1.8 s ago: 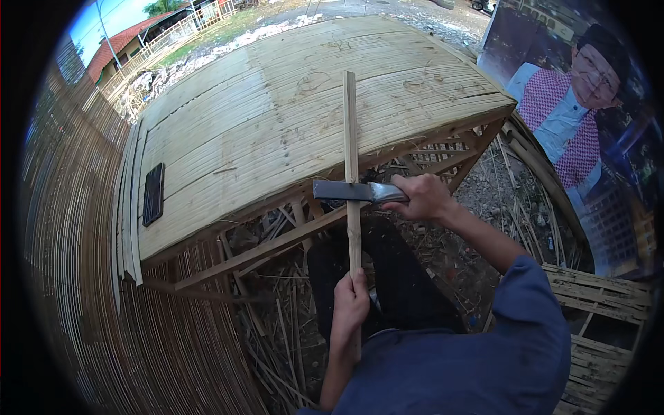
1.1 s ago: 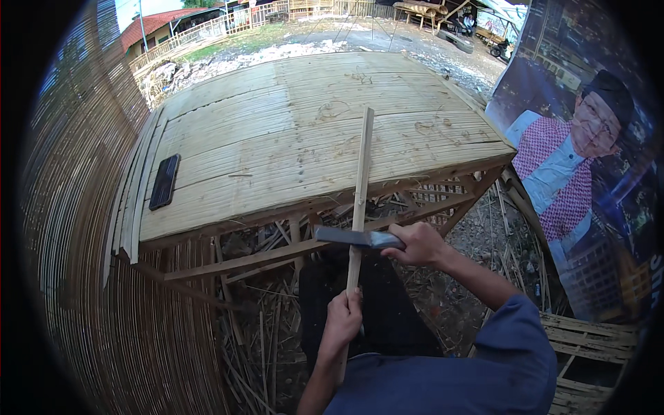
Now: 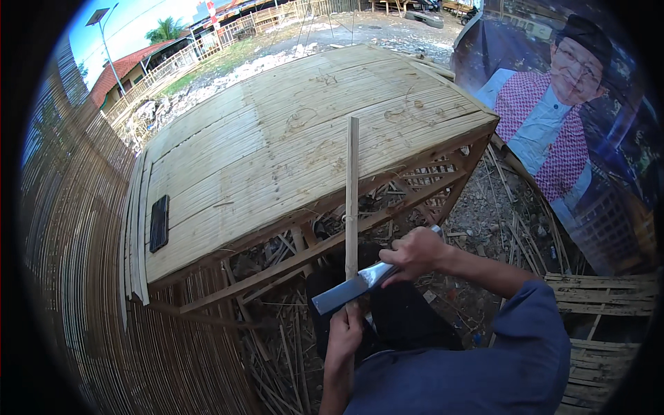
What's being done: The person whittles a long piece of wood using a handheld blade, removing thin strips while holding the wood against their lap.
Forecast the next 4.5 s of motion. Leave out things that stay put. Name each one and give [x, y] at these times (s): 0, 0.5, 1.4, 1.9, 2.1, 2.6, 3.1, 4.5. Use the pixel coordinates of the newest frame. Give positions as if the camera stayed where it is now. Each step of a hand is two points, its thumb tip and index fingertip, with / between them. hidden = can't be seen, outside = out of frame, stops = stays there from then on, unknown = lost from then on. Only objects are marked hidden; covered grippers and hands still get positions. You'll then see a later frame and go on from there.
long bamboo strip: [352, 244] [359, 234] [372, 242] [374, 243] [373, 245] [344, 228] [301, 229] [297, 250]
broad steel knife: [363, 281] [378, 199] [376, 231] [386, 237] [411, 166] [405, 249] [390, 312] [382, 303]
left hand: [354, 298]/[361, 316] [363, 313]/[368, 329] [368, 317]/[372, 330] [367, 317]/[369, 334] [366, 325]/[367, 341] [347, 310]/[353, 326] [314, 308]/[322, 322] [307, 295]/[316, 302]
right hand: [384, 278]/[396, 250] [392, 237]/[408, 219] [396, 236]/[415, 214] [407, 231]/[423, 213] [418, 183]/[431, 183] [413, 261]/[424, 253] [386, 315]/[404, 307] [390, 304]/[406, 311]

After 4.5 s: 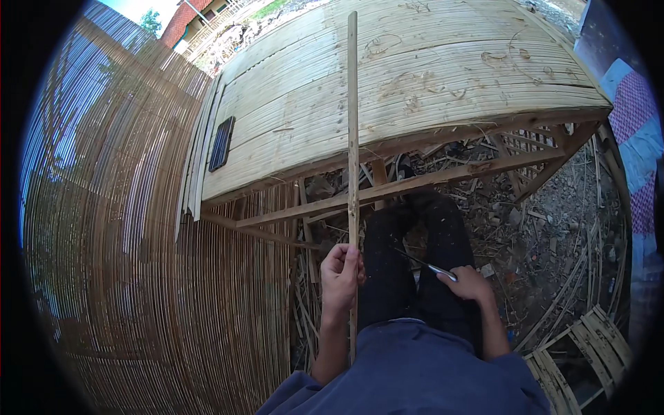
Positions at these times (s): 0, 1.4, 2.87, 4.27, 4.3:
long bamboo strip: [354, 192] [425, 177] [425, 171] [426, 179] [424, 179]
broad steel knife: [433, 268] [440, 195] [433, 196] [470, 130] [464, 129]
left hand: [351, 242]/[358, 251] [408, 245]/[401, 239] [391, 274]/[391, 296] [385, 278]/[384, 300] [384, 280]/[384, 301]
right hand: [439, 272]/[453, 285] [412, 226]/[413, 229] [447, 213]/[478, 201] [464, 176]/[491, 169] [469, 156]/[497, 157]

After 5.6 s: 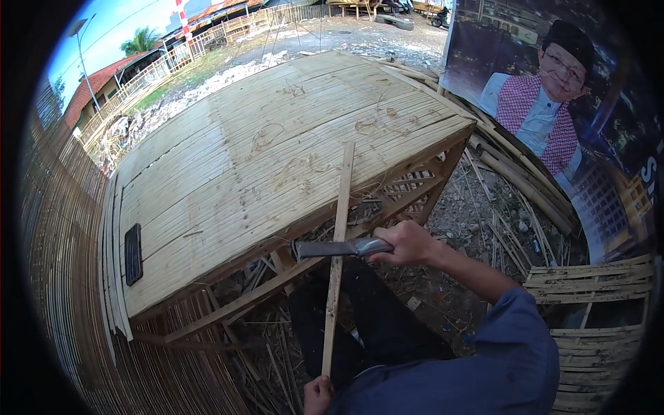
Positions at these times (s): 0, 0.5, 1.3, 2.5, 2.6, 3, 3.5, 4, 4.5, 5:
long bamboo strip: [335, 278] [341, 285] [341, 287] [254, 221] [245, 220] [248, 217] [236, 230] [250, 236] [264, 231] [274, 234]
broad steel knife: [351, 248] [358, 264] [368, 233] [357, 314] [358, 313] [359, 310] stops
left hand: [322, 372]/[329, 387] [325, 378]/[332, 392] [323, 379]/[330, 394] [287, 318]/[298, 331] [280, 319]/[291, 332] [274, 318]/[280, 323] [279, 322]/[274, 327] [291, 327]/[282, 332] [295, 328]/[286, 328] [300, 327]/[292, 335]
right hand: [370, 241]/[389, 230] [373, 261]/[383, 237] [380, 243]/[396, 225] [357, 316]/[373, 313] [358, 316]/[372, 312] [359, 312]/[373, 312] stops

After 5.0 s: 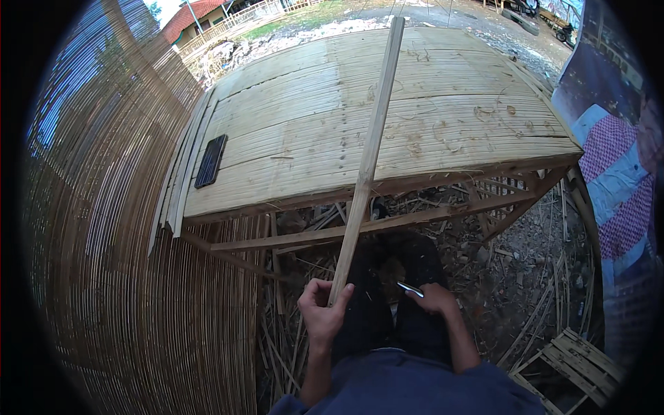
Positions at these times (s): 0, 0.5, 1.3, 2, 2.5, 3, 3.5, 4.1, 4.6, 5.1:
long bamboo strip: [363, 185] [353, 183] [397, 194] [443, 207] [443, 204] [433, 202] [429, 203] [434, 197] [428, 200] [429, 198]
broad steel knife: [410, 288] [409, 289] [407, 288] [410, 290] [416, 290] [465, 255] [409, 257] [441, 225] [422, 253] [419, 241]
left hand: [350, 282]/[338, 286] [355, 282]/[345, 285] [369, 290]/[371, 286] [386, 308]/[392, 289] [396, 303]/[401, 278] [395, 290]/[400, 291] [385, 284]/[385, 301] [388, 289]/[386, 299] stops
right hand: [408, 290]/[421, 299] [407, 289]/[422, 302] [404, 289]/[420, 301] [405, 289]/[420, 299] [413, 291]/[425, 296] [467, 273]/[458, 283] [415, 274]/[431, 269] [441, 249]/[468, 237] [439, 265]/[459, 245] [436, 255]/[458, 239]

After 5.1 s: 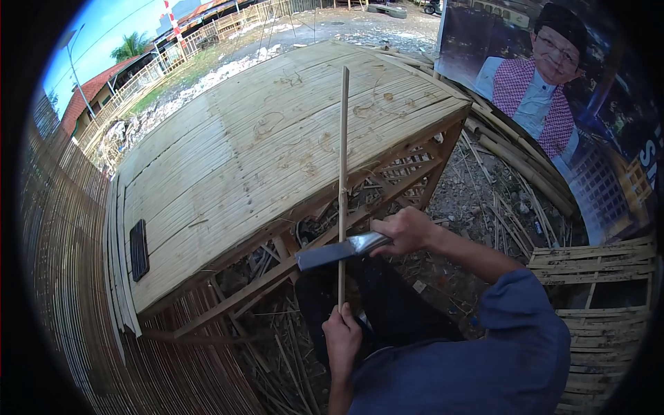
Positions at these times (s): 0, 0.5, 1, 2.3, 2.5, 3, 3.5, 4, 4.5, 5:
long bamboo strip: [342, 205] [345, 213] [343, 205] [355, 206] [356, 206] [356, 207] [353, 204] [355, 207] [354, 212] [349, 212]
broad steel knife: [351, 247] [361, 272] [358, 285] [364, 192] [370, 252] [362, 256] [371, 218] [370, 192] [367, 265] [358, 239]
left hand: [346, 302]/[349, 312] [346, 310]/[350, 321] [345, 304]/[349, 315] [354, 297]/[368, 311] [353, 303]/[359, 312] [352, 304]/[353, 310] [350, 302]/[351, 311] [357, 308]/[356, 316] [355, 311]/[357, 319] [350, 310]/[352, 322]
right hand: [372, 252]/[385, 229] [385, 272]/[391, 246] [380, 284]/[385, 259] [375, 217]/[393, 205] [387, 253]/[394, 227] [382, 259]/[391, 235] [383, 232]/[396, 214] [381, 216]/[394, 199] [382, 250]/[386, 229] [378, 229]/[389, 207]

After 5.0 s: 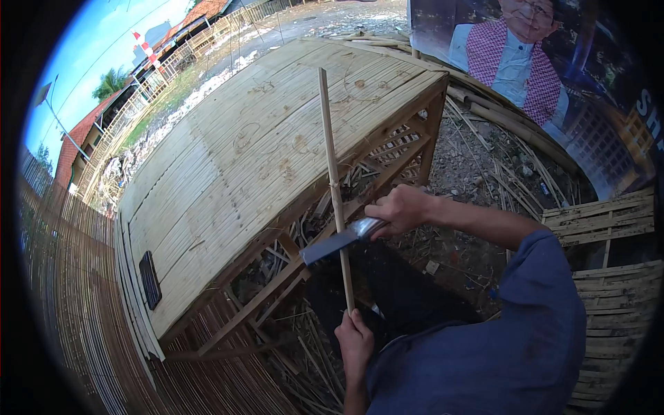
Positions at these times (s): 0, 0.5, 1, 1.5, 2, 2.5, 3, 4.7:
long bamboo strip: [338, 207] [339, 212] [334, 208] [331, 212] [330, 209] [323, 206] [323, 198] [333, 216]
broad steel knife: [351, 233] [342, 198] [355, 221] [346, 250] [342, 177] [359, 263] [396, 290] [354, 258]
left hand: [355, 305]/[359, 316] [356, 308]/[361, 317] [351, 308]/[361, 321] [352, 310]/[362, 321] [351, 306]/[361, 321] [342, 305]/[355, 316] [345, 290]/[355, 303] [349, 310]/[364, 324]
right hand: [369, 220]/[378, 195] [364, 211]/[374, 190] [374, 230]/[380, 205] [362, 226]/[369, 202] [360, 222]/[369, 199] [366, 276]/[373, 263] [398, 281]/[393, 296] [370, 263]/[378, 233]

